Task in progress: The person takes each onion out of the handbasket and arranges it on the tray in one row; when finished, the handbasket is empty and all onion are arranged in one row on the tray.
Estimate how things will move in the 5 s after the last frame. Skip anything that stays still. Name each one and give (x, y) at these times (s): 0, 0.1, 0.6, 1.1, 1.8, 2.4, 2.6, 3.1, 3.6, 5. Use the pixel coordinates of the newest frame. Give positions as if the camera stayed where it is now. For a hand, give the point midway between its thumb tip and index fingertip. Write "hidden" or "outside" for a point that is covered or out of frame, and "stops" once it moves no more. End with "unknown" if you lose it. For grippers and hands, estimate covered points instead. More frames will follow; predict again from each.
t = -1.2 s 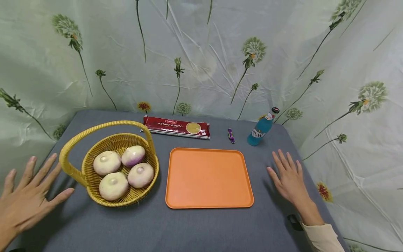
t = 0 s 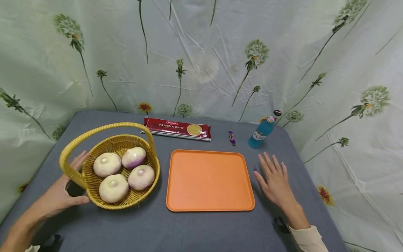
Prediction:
right hand: (256, 165) (254, 164) (248, 163) (238, 162) unknown

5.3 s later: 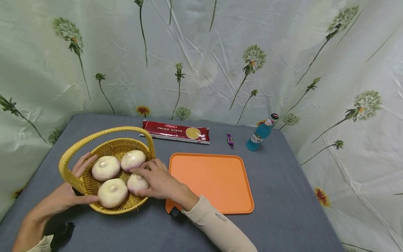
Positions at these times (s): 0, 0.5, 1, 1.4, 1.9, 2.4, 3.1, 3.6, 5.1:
pale purple onion: (138, 183) (138, 183) (139, 181) (140, 180) (145, 181) (157, 178) (177, 175) (182, 176) (179, 179)
right hand: (130, 183) (131, 183) (131, 181) (132, 181) (138, 183) (152, 181) (172, 178) (178, 178) (174, 181)

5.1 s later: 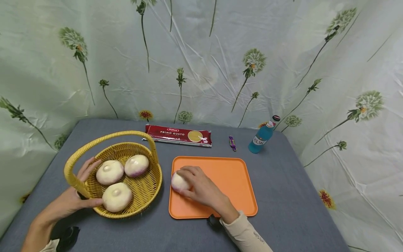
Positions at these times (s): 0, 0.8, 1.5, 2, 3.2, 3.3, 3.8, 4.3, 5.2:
right hand: (176, 184) (175, 184) (172, 182) (158, 184) (116, 200) (114, 199) (111, 194) (109, 199) (111, 201)

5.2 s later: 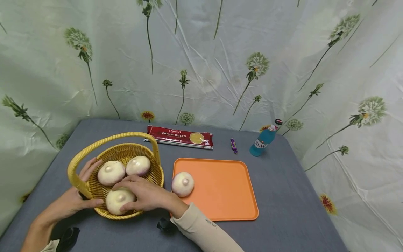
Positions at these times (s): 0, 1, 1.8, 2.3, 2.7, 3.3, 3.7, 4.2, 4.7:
creamy white onion: (120, 200) (130, 189) (158, 179) (175, 175) (188, 176) (196, 173) (202, 172) (206, 173) (206, 178)
right hand: (113, 201) (121, 190) (152, 180) (169, 177) (183, 176) (191, 174) (197, 171) (201, 172) (201, 176)

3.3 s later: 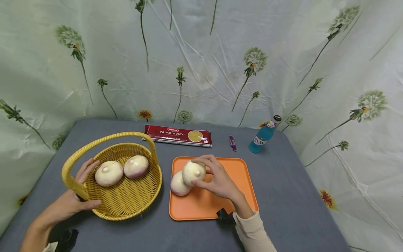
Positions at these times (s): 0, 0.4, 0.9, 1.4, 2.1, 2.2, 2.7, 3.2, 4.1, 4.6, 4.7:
creamy white onion: (194, 173) (201, 172) (204, 174) (205, 179) (205, 183) (205, 183) (204, 184) (203, 186) (195, 192) stops
right hand: (189, 173) (195, 170) (199, 170) (200, 175) (200, 178) (200, 178) (199, 179) (199, 179) (189, 171) (173, 174) (170, 176)

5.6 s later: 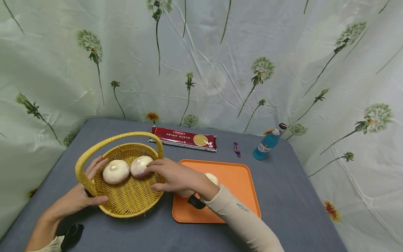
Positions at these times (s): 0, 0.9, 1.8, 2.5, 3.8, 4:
white and purple onion: (142, 167) (140, 169) (141, 175) (140, 178) (164, 176) (168, 175)
right hand: (144, 181) (130, 174) (132, 180) (132, 182) (156, 180) (161, 178)

